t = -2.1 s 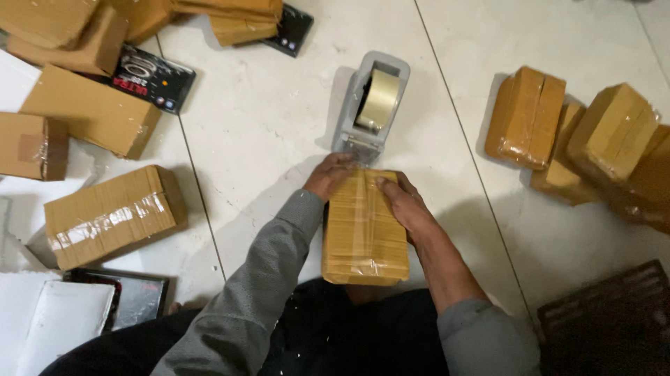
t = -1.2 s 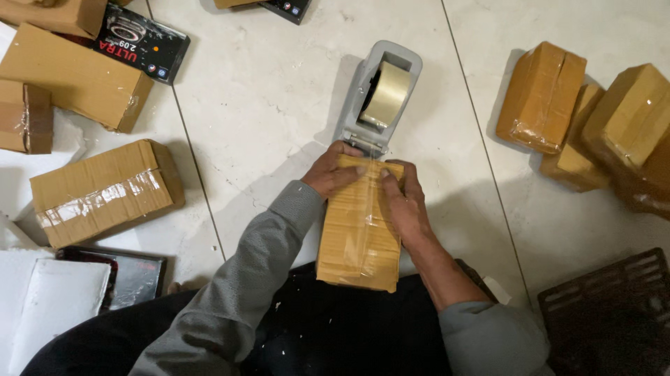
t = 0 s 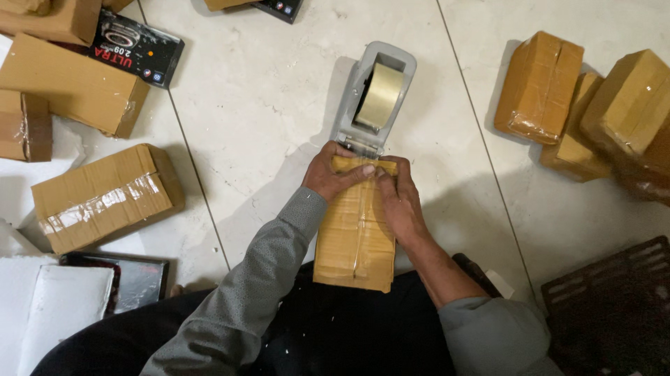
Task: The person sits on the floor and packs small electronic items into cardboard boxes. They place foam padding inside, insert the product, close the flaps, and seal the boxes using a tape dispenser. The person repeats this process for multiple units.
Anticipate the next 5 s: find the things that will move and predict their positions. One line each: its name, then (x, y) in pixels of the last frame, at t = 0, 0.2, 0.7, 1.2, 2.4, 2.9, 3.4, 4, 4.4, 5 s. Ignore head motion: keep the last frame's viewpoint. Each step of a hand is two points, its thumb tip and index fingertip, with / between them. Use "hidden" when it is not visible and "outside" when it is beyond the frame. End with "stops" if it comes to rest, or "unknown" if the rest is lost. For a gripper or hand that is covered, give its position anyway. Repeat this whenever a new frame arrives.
grey tape dispenser: (375, 98) (375, 98) (375, 98) (375, 98) (375, 98) (375, 98) (375, 98) (375, 98) (375, 98) (372, 84)
left hand: (374, 168)/(351, 159) (375, 165)/(352, 158) (378, 164)/(353, 159) (373, 169)/(356, 160) (369, 170)/(350, 161) (371, 172)/(353, 161) (374, 173)/(352, 164) (377, 170)/(353, 160) (368, 163)/(356, 162) (325, 108)/(370, 118)
right hand: (383, 170)/(381, 162) (383, 170)/(382, 162) (384, 169)/(381, 164) (344, 249)/(408, 179) (336, 281)/(390, 211) (324, 266)/(408, 215) (359, 220)/(403, 213) (350, 200)/(408, 187) (355, 201)/(363, 194) (361, 199)/(367, 196)

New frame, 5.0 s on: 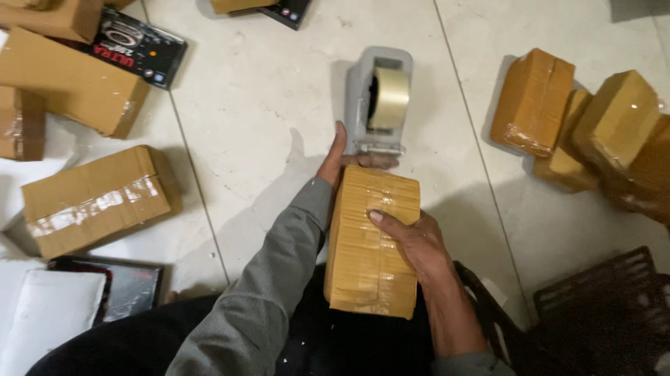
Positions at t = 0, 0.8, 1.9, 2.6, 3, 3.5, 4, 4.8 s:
taped brown cardboard box: (374, 241) (373, 250) (357, 264) outside outside outside outside outside
left hand: (336, 125)/(378, 135) (387, 156)/(376, 162) (359, 169)/(354, 180) (356, 333)/(351, 312) (369, 364)/(355, 347) (372, 366)/(348, 347) (357, 373)/(350, 365) (343, 369)/(336, 313)
right hand: (373, 216)/(377, 213) (364, 227)/(368, 217) (344, 256)/(380, 225) (327, 359)/(361, 301) outside/(366, 359) outside/(375, 340) outside/(373, 332) outside/(349, 373)

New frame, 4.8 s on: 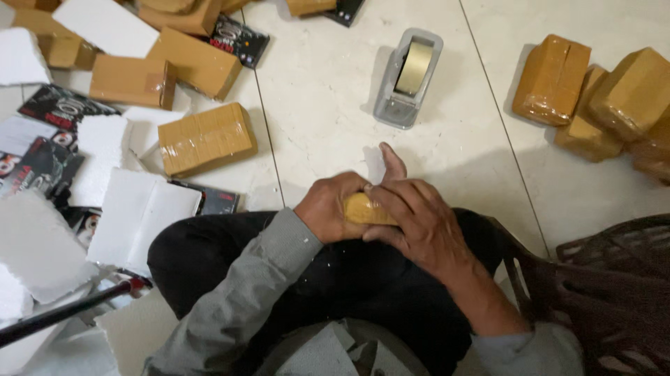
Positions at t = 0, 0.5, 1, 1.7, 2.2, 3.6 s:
taped brown cardboard box: (375, 209) (360, 193) (339, 240) (329, 251) (331, 244) (321, 159)
left hand: (371, 232)/(367, 192) (370, 218)/(352, 169) (311, 202)/(302, 194) (306, 216)/(300, 217) (284, 212)/(300, 216) (304, 217)/(317, 214)
right hand: (366, 237)/(374, 190) (354, 202)/(384, 174) (393, 202)/(386, 189) (365, 216)/(393, 192) (330, 217)/(345, 181) (368, 202)/(375, 200)

